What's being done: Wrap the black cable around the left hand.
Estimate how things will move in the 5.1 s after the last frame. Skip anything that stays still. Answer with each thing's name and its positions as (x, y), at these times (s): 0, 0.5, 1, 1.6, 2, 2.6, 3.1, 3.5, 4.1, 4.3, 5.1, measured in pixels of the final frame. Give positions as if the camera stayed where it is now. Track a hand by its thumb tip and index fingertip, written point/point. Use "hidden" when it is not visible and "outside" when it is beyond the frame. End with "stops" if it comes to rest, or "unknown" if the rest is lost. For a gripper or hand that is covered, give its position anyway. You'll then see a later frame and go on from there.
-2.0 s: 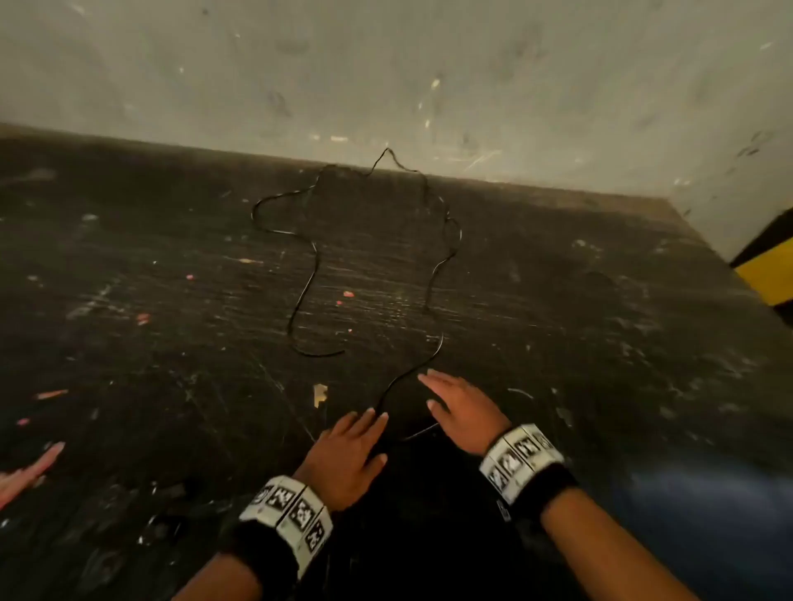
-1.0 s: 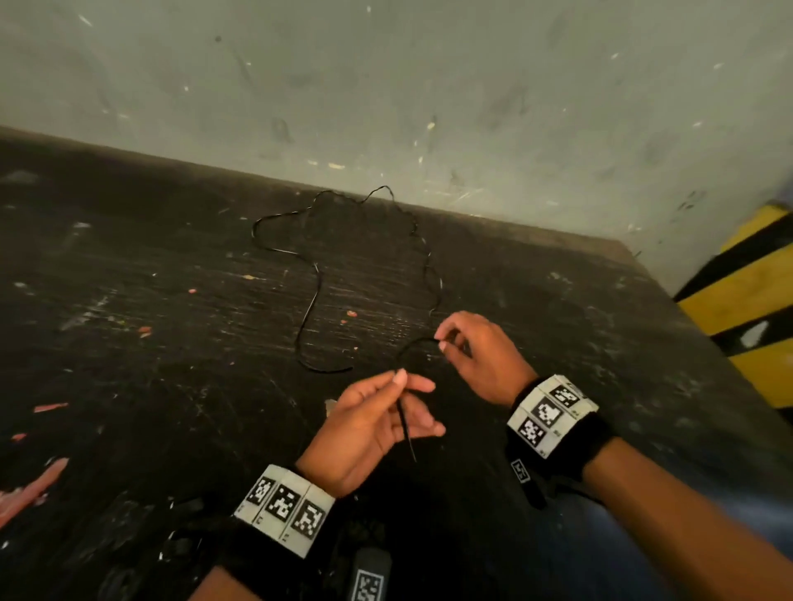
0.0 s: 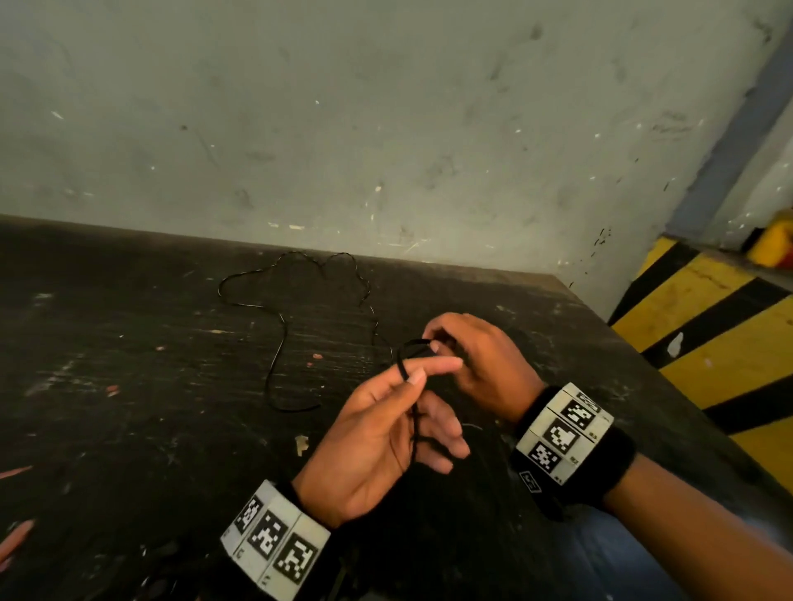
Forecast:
black cable: (390, 347) (384, 353) (385, 372) (421, 402) (420, 391) (380, 361) (414, 414) (410, 410) (359, 368) (369, 384) (374, 371)
left hand: (418, 378)/(457, 368) (437, 368)/(416, 305) (425, 392)/(433, 328) (458, 405)/(484, 387) (480, 369)/(513, 359) (383, 299)/(404, 281) (459, 376)/(479, 373) (445, 350)/(519, 381) (351, 300)/(394, 288) (380, 326)/(412, 314) (388, 303)/(488, 304)
right hand: (434, 346)/(422, 342) (446, 404)/(440, 411) (439, 454)/(443, 463) (496, 390)/(505, 387) (487, 329)/(475, 335) (433, 446)/(439, 457) (492, 336)/(503, 334) (445, 337)/(462, 350) (410, 457)/(429, 476) (447, 434)/(463, 442) (387, 424)/(374, 434)

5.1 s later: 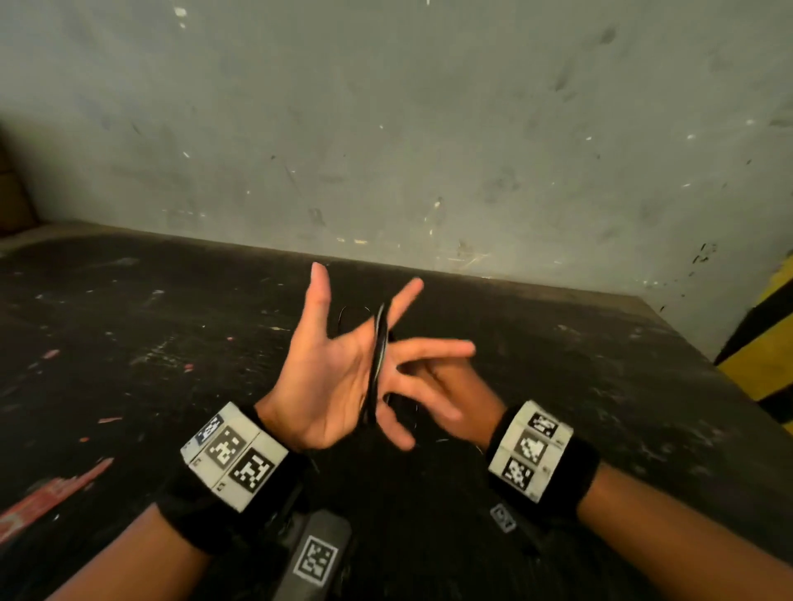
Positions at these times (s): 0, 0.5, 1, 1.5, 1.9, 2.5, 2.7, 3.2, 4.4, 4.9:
black cable: (377, 362) (361, 357) (399, 401) (381, 321) (369, 324) (400, 389) (412, 395) (383, 322) (382, 349) (371, 305)
left hand: (324, 270)/(446, 285) (324, 288)/(378, 281) (392, 339)/(456, 341) (358, 243)/(425, 239) (364, 257)/(390, 235) (414, 343)/(438, 385) (428, 347)/(466, 331) (382, 251)/(416, 229) (398, 279)/(465, 269) (360, 239)/(391, 218)
right hand: (373, 410)/(363, 419) (369, 412)/(382, 429) (455, 285)/(481, 284) (405, 353)/(389, 361) (371, 400)/(357, 384) (453, 308)/(477, 308) (458, 291)/(480, 290) (384, 389)/(378, 397) (424, 290)/(434, 326) (373, 386)/(376, 396)

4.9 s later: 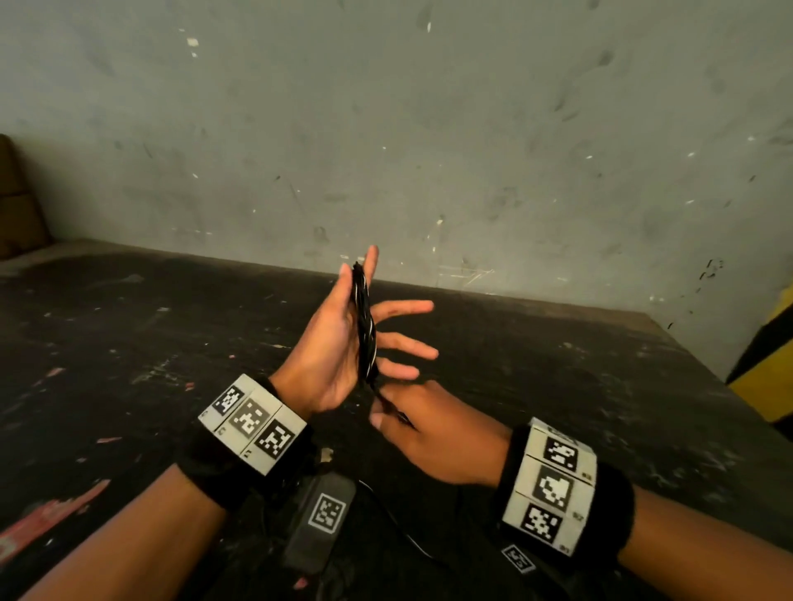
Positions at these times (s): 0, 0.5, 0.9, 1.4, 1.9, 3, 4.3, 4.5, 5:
black cable: (365, 328) (384, 395) (395, 409) (374, 309) (371, 349) (360, 318) (382, 367) (371, 366) (344, 354)
left hand: (354, 263)/(386, 241) (399, 342)/(419, 358) (413, 353)/(453, 325) (361, 239)/(398, 211) (377, 287)/(391, 254) (352, 249)/(398, 227) (366, 314)/(443, 367) (349, 301)/(383, 380) (315, 295)/(337, 354)
right hand: (367, 411)/(370, 421) (413, 367)/(438, 363) (432, 309)/(443, 314) (376, 387)/(366, 388) (375, 419)/(389, 434) (388, 366)/(372, 384) (393, 311)/(385, 324) (396, 302)/(400, 347) (383, 298)/(350, 334)

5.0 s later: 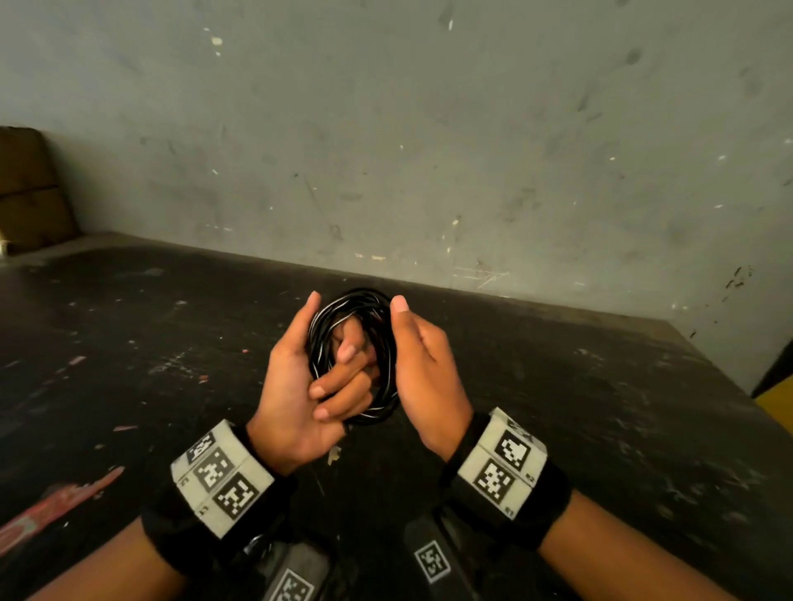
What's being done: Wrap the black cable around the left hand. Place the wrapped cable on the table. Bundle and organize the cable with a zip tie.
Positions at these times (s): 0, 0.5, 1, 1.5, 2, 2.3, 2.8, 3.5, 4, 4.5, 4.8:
black cable: (353, 354) (347, 355) (335, 367) (282, 477) outside (89, 559) (110, 543) (191, 486) (233, 444) (268, 413) (276, 388)
black strap tie: hidden hidden hidden hidden hidden hidden (202, 488) (224, 425) (250, 386) (292, 355) (308, 323)
left hand: (326, 294)/(346, 355) (306, 301)/(326, 359) (296, 312)/(327, 351) (273, 413)/(269, 437) (167, 514)/(161, 541) (103, 499)/(78, 518) (140, 488)/(121, 497) (223, 434)/(210, 452) (245, 387)/(230, 413) (276, 352)/(269, 377) (278, 331)/(263, 369)
right hand: (395, 300)/(360, 335) (358, 335)/(343, 335) (340, 339)/(343, 347) (276, 441)/(281, 440) (150, 570)/(157, 559) (163, 490)/(173, 497) (193, 489)/(196, 492) (230, 431)/(227, 436) (272, 378)/(264, 364) (293, 368)/(291, 353) (294, 341)/(297, 314)

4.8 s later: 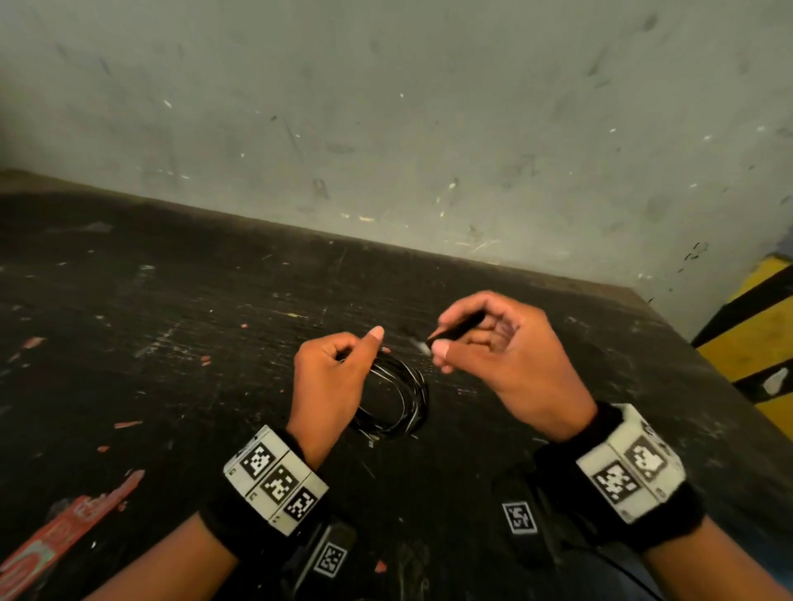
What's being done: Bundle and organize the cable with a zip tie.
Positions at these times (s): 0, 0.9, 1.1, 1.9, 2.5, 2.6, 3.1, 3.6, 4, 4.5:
black cable: (388, 395) (391, 375) (393, 382) (411, 379) (414, 395) (416, 396) (448, 365) (421, 405) (306, 499) (113, 583)
black strap tie: (454, 331) (404, 336) (412, 337) (427, 337) (441, 356) (445, 358) (492, 348) (453, 430) hidden hidden
left hand: (379, 329)/(368, 374) (391, 318)/(399, 341) (406, 326)/(417, 346) (416, 333)/(424, 349) (433, 358)/(434, 374) (436, 363)/(436, 375) (430, 354)/(439, 359) (400, 378)/(402, 377) (296, 470)/(309, 472) (98, 503)/(127, 502)
right hand: (436, 350)/(440, 320) (403, 375)/(403, 366) (411, 373)/(408, 362) (417, 350)/(416, 342) (433, 364)/(440, 339) (438, 365)/(432, 340) (488, 345)/(494, 334) (450, 414)/(446, 374) (321, 461)/(324, 465) (248, 561)/(240, 542)

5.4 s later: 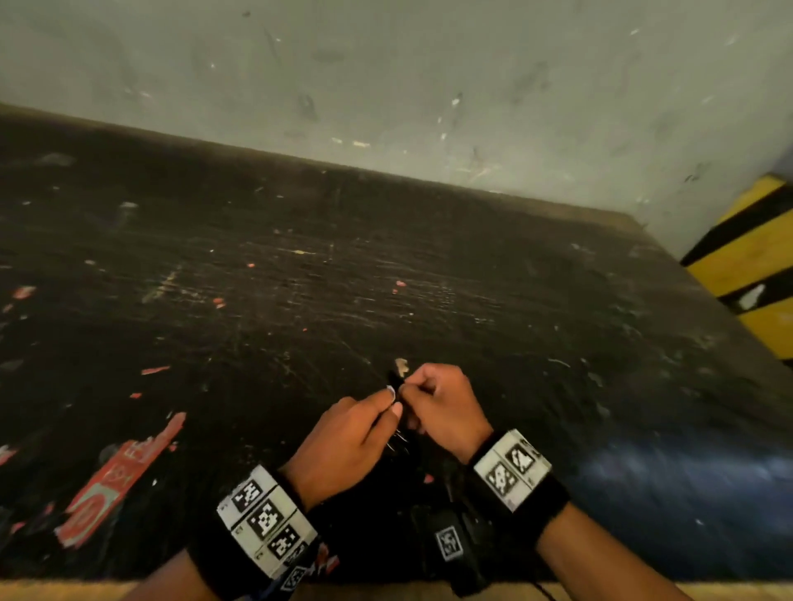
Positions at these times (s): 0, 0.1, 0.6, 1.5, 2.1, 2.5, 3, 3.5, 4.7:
black cable: (390, 434) (400, 419) (481, 397) (543, 419) (554, 417) (560, 413) (565, 418) (577, 436) (534, 410)
black strap tie: hidden hidden (507, 439) (551, 466) (558, 466) (565, 463) (569, 466) hidden (505, 417)
black strap tie: (396, 382) (408, 364) (563, 325) (542, 400) (554, 373) (562, 368) (552, 372) (577, 384) (562, 391)
left hand: (400, 405)/(398, 426) (400, 388)/(403, 411) (471, 333)/(476, 361) (538, 359)/(542, 375) (547, 363)/(525, 365) (554, 365)/(564, 382) (552, 371)/(559, 380) (567, 388)/(584, 403) (509, 420)/(505, 406)
right hand: (401, 386)/(398, 394) (412, 374)/(404, 370) (548, 342)/(555, 329) (546, 404)/(539, 400) (575, 401)/(560, 398) (570, 400)/(554, 390) (578, 407)/(558, 394) (580, 403)/(580, 393) (558, 396)/(556, 386)

